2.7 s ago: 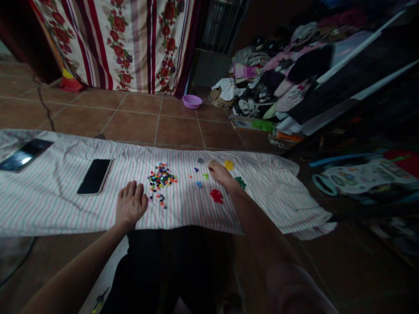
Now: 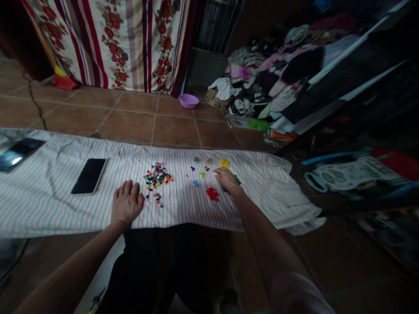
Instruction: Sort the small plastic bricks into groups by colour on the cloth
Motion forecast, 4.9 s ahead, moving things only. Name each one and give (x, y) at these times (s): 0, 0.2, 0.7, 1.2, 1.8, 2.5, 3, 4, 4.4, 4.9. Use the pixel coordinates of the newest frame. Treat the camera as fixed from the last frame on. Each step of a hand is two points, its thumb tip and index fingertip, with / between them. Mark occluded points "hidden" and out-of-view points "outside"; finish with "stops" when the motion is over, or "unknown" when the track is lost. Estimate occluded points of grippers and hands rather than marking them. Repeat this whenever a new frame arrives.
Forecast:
small orange brick: (172, 180) (172, 180) (172, 180) (172, 180) (172, 180) (171, 180) (171, 182) (191, 171) (188, 174) (188, 174)
right hand: (216, 176)/(213, 173) (215, 176)/(213, 173) (216, 174)/(213, 173) (215, 172)/(213, 172) (190, 174)/(187, 174) (172, 181)/(172, 181) (173, 183)/(171, 182) (193, 171)/(189, 170) (189, 173)/(185, 172) (190, 174)/(184, 172)

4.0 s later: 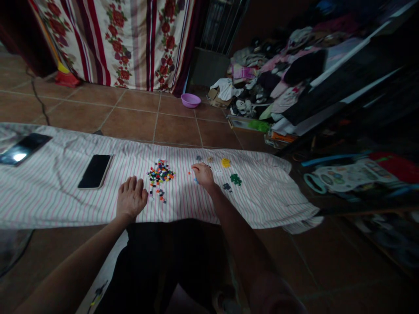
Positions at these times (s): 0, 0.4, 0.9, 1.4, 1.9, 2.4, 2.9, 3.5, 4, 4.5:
small orange brick: (161, 199) (161, 199) (161, 199) (161, 199) (161, 199) (161, 199) hidden hidden (159, 192) (163, 190)
right hand: (195, 169)/(191, 168) (191, 171)/(187, 170) (192, 172)/(186, 170) (196, 170)/(190, 168) (182, 183)/(175, 180) (169, 191)/(166, 185) (162, 199)/(162, 189) (166, 189)/(163, 184) (158, 196)/(157, 193) (164, 193)/(161, 191)

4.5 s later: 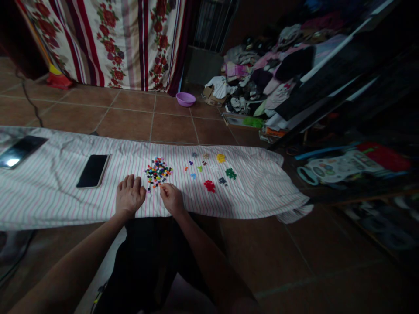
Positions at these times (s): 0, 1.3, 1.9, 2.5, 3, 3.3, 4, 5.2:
small orange brick: (161, 187) (187, 167) (186, 169) (187, 169) hidden hidden hidden hidden
small orange brick: hidden hidden hidden hidden hidden hidden (170, 173) (185, 167)
right hand: (162, 189)/(159, 187) (187, 168)/(185, 170) (186, 170)/(183, 170) (186, 170)/(183, 167) (182, 169)/(178, 169) (172, 175)/(169, 174) (172, 175)/(170, 176) (185, 167)/(181, 168)

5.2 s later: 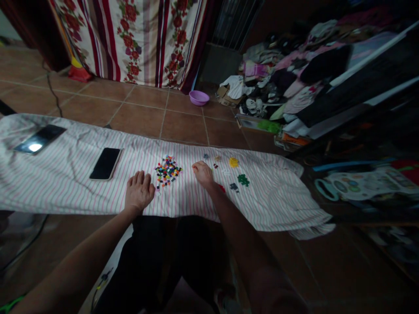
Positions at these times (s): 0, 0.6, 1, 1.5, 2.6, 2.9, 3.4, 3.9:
small orange brick: hidden hidden hidden hidden (178, 174) (178, 174) (181, 173) (196, 167)
right hand: (195, 168)/(191, 168) (196, 170)/(190, 167) (194, 170)/(189, 170) (185, 170)/(182, 170) (178, 177)/(176, 176) (179, 177)/(176, 176) (182, 174)/(178, 174) (198, 167)/(193, 165)

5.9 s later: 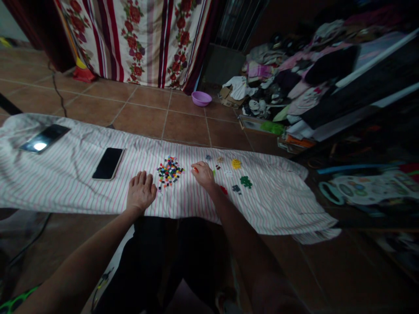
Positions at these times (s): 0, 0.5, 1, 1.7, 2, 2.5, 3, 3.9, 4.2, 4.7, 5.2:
small dark purple brick: hidden hidden hidden (183, 175) (193, 171) (203, 165) stops
right hand: (193, 170)/(190, 168) (182, 175)/(179, 173) (180, 175)/(179, 175) (183, 177)/(180, 176) (193, 173)/(191, 172) (204, 170)/(201, 169) (203, 170)/(200, 170) (199, 168)/(196, 169) (184, 176)/(180, 175) (171, 186)/(170, 186) (172, 188)/(170, 188)

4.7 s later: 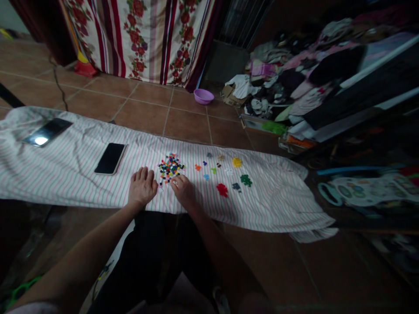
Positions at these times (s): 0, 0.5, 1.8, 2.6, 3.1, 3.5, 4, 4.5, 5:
small orange brick: (172, 181) (173, 183) (188, 174) (198, 166) stops
right hand: (172, 182)/(171, 182) (173, 185)/(171, 185) (191, 177)/(185, 175) (201, 167)/(196, 166) (197, 168)/(195, 163) (197, 169)/(195, 166) (197, 169)/(194, 165) (190, 170)/(186, 168) (182, 180)/(176, 174)

